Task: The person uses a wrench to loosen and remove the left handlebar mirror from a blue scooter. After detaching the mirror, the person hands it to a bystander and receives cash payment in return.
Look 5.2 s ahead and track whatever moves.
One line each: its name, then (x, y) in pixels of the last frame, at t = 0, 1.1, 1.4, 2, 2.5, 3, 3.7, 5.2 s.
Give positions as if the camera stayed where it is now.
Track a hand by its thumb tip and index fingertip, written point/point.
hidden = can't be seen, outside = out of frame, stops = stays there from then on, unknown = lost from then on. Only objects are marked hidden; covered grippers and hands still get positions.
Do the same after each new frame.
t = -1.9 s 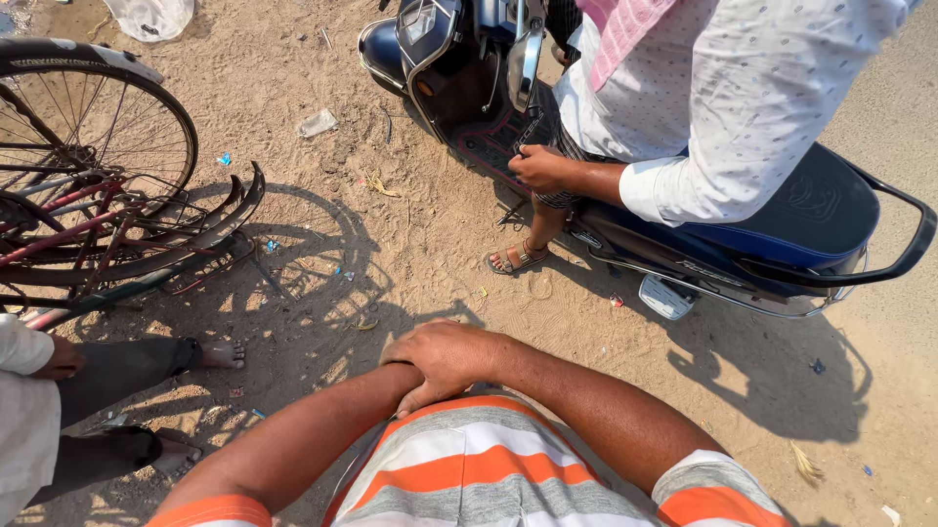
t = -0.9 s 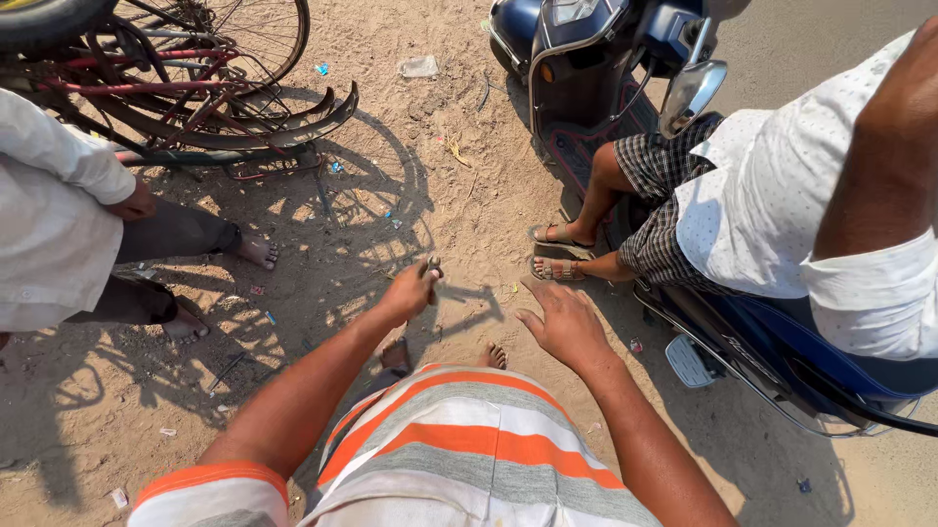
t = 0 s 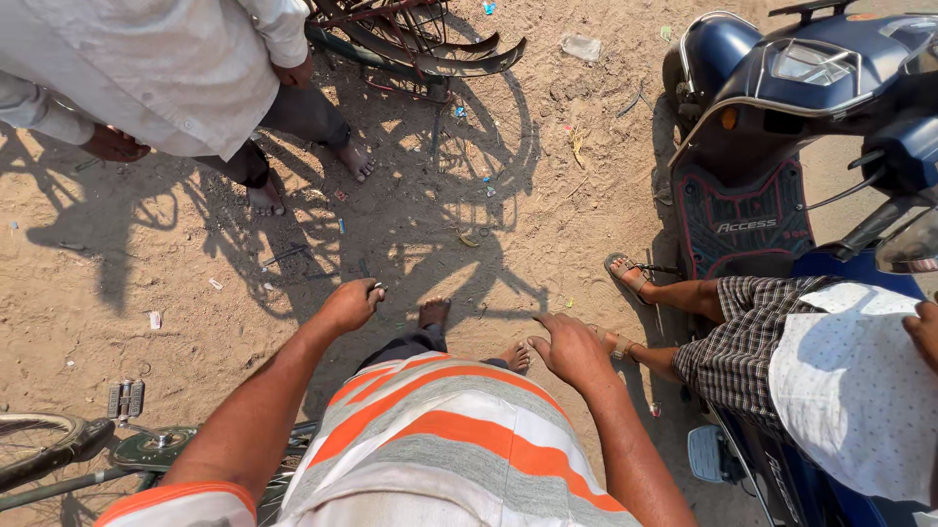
green banknote: hidden (168, 254) (168, 253) (279, 315) (364, 328) (349, 330) (348, 338) (406, 357)
small metal wrench: (375, 288) hidden hidden (285, 387) hidden hidden hidden hidden
left hand: (382, 291)/(375, 295) (342, 429)/(351, 429) (319, 419)/(324, 411) (282, 323)/(299, 315) (352, 324)/(362, 319) (339, 319)/(349, 317) (344, 327)/(348, 317) (402, 346)/(390, 346)
right hand: (533, 344)/(540, 320) (323, 317)/(322, 304) (210, 234)/(219, 223) (305, 309)/(301, 300) (483, 388)/(489, 381) (490, 467)/(493, 466) (488, 454)/(490, 455) (506, 494)/(511, 483)

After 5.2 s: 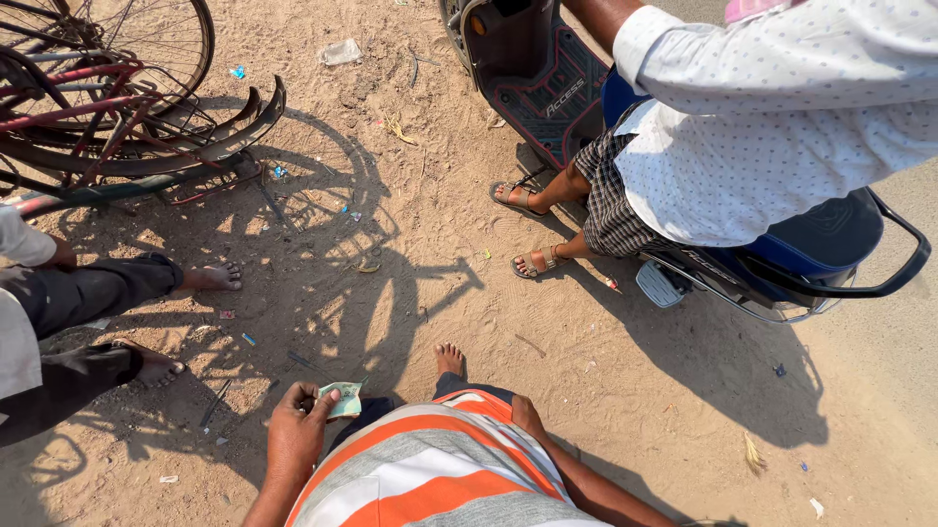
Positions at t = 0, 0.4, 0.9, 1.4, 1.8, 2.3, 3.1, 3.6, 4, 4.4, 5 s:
green banknote: (342, 400) (338, 404) (349, 392) (347, 396) (342, 396) (360, 393) (304, 473) (322, 425) (313, 412) (302, 420) hidden
left hand: (335, 393)/(326, 402) (330, 397)/(329, 399) (337, 386)/(339, 384) (337, 394)/(342, 384) (327, 399)/(338, 386) (349, 397)/(341, 387) (320, 454)/(307, 463) (328, 420)/(320, 403) (321, 401)/(301, 393) (317, 407)/(293, 395) (319, 412)/(319, 415)
right hand: (520, 438)/(521, 427) (530, 447)/(530, 435) (546, 480)/(545, 469) (507, 443)/(505, 424) (551, 429)/(552, 419) (481, 378)/(469, 358) (494, 375)/(482, 357) (499, 387)/(486, 367) (496, 383)/(488, 363) (494, 380)/(489, 362) (508, 339)/(505, 330)

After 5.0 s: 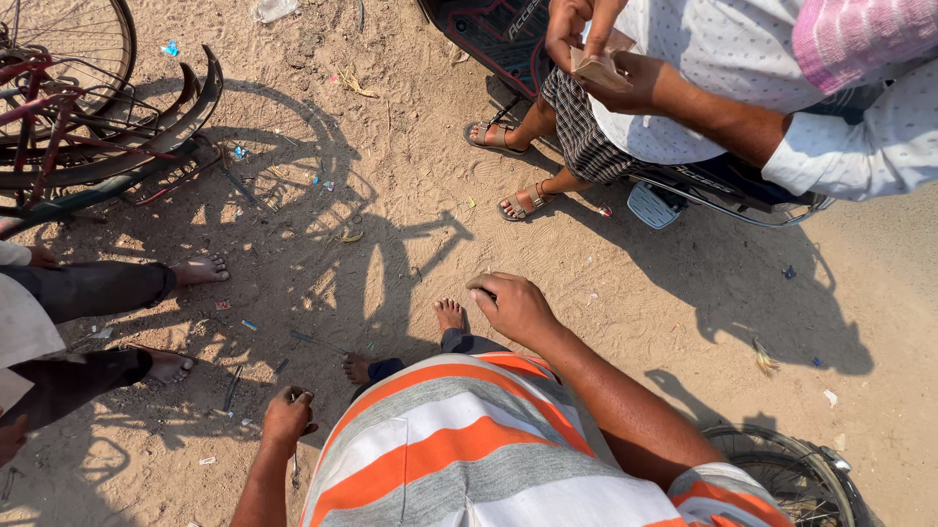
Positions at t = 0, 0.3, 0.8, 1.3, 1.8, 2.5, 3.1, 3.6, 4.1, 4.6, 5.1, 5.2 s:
green banknote: hidden hidden hidden hidden hidden hidden (332, 336) (182, 495) outside outside outside outside
flat tan banknote: (598, 69) (598, 69) (585, 194) (594, 199) (607, 161) (641, 112) hidden hidden hidden hidden hidden hidden
creased tan banknote: hidden hidden hidden hidden (580, 48) (580, 48) (425, 273) (178, 466) outside hidden hidden hidden
small metal wrench: (293, 465) (293, 455) (339, 384) (394, 301) (385, 299) (369, 322) (365, 375) hidden hidden hidden hidden hidden
left hand: (311, 390)/(314, 393) (316, 390)/(316, 391) (344, 355)/(341, 359) (413, 297)/(410, 299) (403, 298)/(402, 301) (389, 317)/(387, 321) (334, 341)/(325, 311) (175, 489)/(189, 488) outside outside outside outside
right hand: (475, 295)/(472, 286) (591, 216)/(543, 221) (603, 192)/(598, 195) (617, 211)/(611, 198) (623, 169)/(614, 172) (616, 160)/(594, 166) (429, 270)/(421, 239) (191, 462)/(181, 473) outside outside outside outside

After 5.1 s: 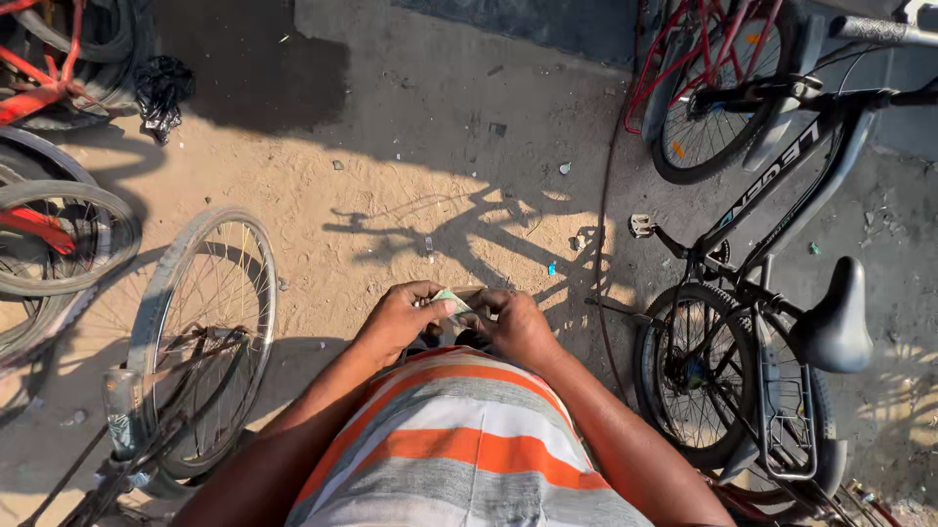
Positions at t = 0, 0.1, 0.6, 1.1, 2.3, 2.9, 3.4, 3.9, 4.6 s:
green banknote: (451, 303) (471, 246) outside outside outside outside outside outside outside
left hand: (451, 309)/(454, 303) (473, 249)/(475, 248) outside outside outside outside outside outside outside
right hand: (464, 326)/(470, 315) (486, 262)/(489, 255) outside outside outside outside outside outside outside

